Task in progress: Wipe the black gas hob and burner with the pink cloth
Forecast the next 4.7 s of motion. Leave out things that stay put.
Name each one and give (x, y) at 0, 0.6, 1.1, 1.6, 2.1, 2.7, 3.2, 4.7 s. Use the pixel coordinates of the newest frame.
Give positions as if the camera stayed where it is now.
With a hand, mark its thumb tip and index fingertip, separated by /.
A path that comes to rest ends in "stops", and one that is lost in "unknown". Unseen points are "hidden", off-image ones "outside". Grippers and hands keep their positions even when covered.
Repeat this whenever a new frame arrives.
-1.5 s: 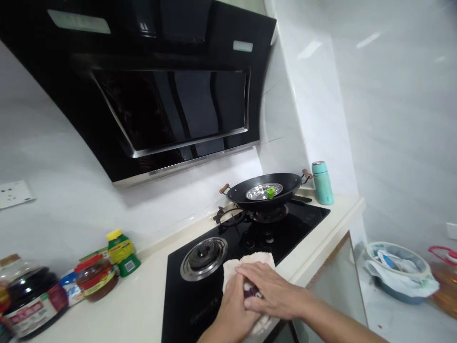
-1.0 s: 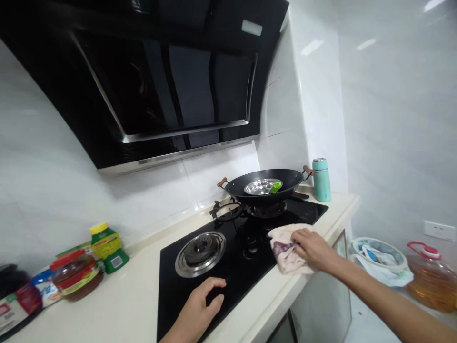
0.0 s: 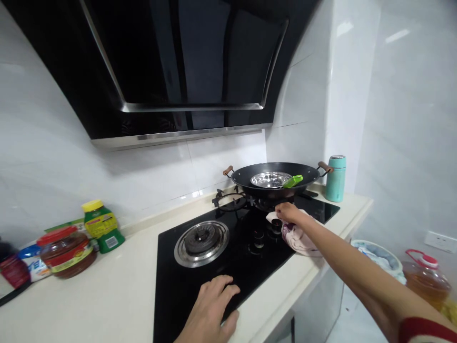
pink cloth: (296, 235) (267, 217) (264, 229) (273, 240) (279, 252) (235, 257) (217, 268) (282, 221)
left hand: (227, 312)/(240, 293) (229, 311)/(240, 292) (229, 311)/(240, 292) (229, 310)/(240, 291) (229, 311)/(239, 284) (218, 282)/(213, 258) (185, 259)/(188, 251) (215, 276)/(219, 280)
right hand: (274, 218)/(275, 213) (262, 228)/(259, 232) (275, 245)/(267, 248) (290, 264)/(281, 267) (277, 250)/(271, 238) (227, 262)/(229, 248) (205, 290)/(207, 268) (272, 218)/(264, 217)

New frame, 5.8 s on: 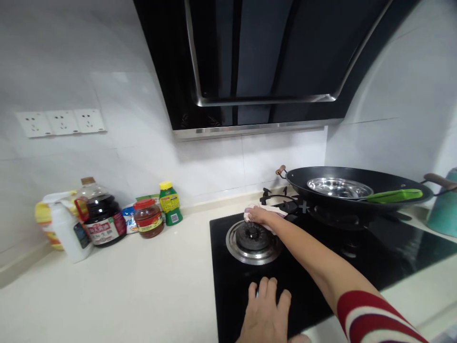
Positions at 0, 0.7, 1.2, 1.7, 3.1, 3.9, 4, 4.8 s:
pink cloth: (266, 213) (268, 222) (242, 218) (225, 231) (230, 222) (267, 231) (269, 236) (252, 284)
left hand: outside/(289, 293) outside/(287, 293) (287, 311)/(288, 294) (305, 338)/(286, 291) (282, 307)/(288, 298) (299, 322)/(283, 280) (287, 297)/(275, 268) (235, 248)/(230, 241)
right hand: (246, 220)/(246, 214) (259, 219)/(261, 213) (242, 220)/(242, 215) (217, 252)/(220, 243) (227, 221)/(227, 215) (265, 226)/(268, 221) (266, 229)/(271, 224) (235, 280)/(235, 257)

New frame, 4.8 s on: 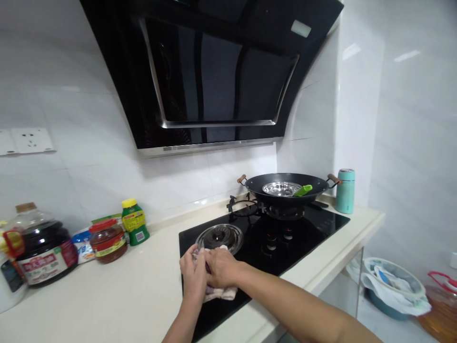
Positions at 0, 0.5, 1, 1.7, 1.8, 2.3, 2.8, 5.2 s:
pink cloth: (216, 279) (226, 276) (249, 237) (232, 297) (233, 292) (244, 260) (252, 250) (204, 292)
left hand: (200, 250)/(197, 246) (205, 251)/(202, 245) (213, 252)/(212, 248) (236, 275)/(232, 261) (239, 287)/(229, 266) (252, 258)/(252, 245) (263, 242)/(260, 236) (205, 296)/(190, 273)
right hand: (202, 279)/(202, 261) (221, 271)/(216, 255) (239, 240)/(240, 226) (240, 294)/(229, 270) (267, 271)/(258, 264) (320, 232)/(315, 236) (318, 235)/(315, 234) (319, 236)/(314, 235)

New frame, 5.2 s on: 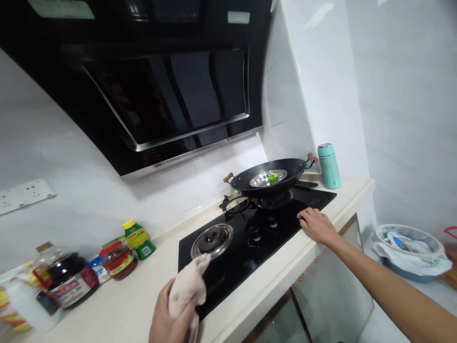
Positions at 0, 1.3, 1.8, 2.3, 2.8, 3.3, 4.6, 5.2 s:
pink cloth: (189, 291) (227, 218) (200, 228) (192, 247) (221, 266) (237, 225) (219, 276) (199, 281)
left hand: (187, 295)/(176, 276) (230, 216)/(228, 213) (204, 227)/(201, 223) (194, 249)/(194, 244) (219, 275)/(221, 265) (238, 220)/(237, 214) (228, 268)/(225, 255) (203, 275)/(202, 266)

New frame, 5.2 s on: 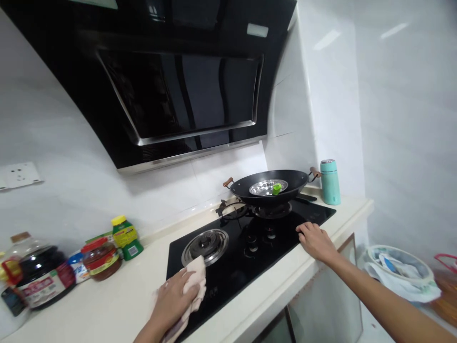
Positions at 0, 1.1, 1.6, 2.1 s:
pink cloth: (189, 291) (234, 324) outside outside
left hand: (194, 284)/(194, 273) outside/(253, 308) outside outside

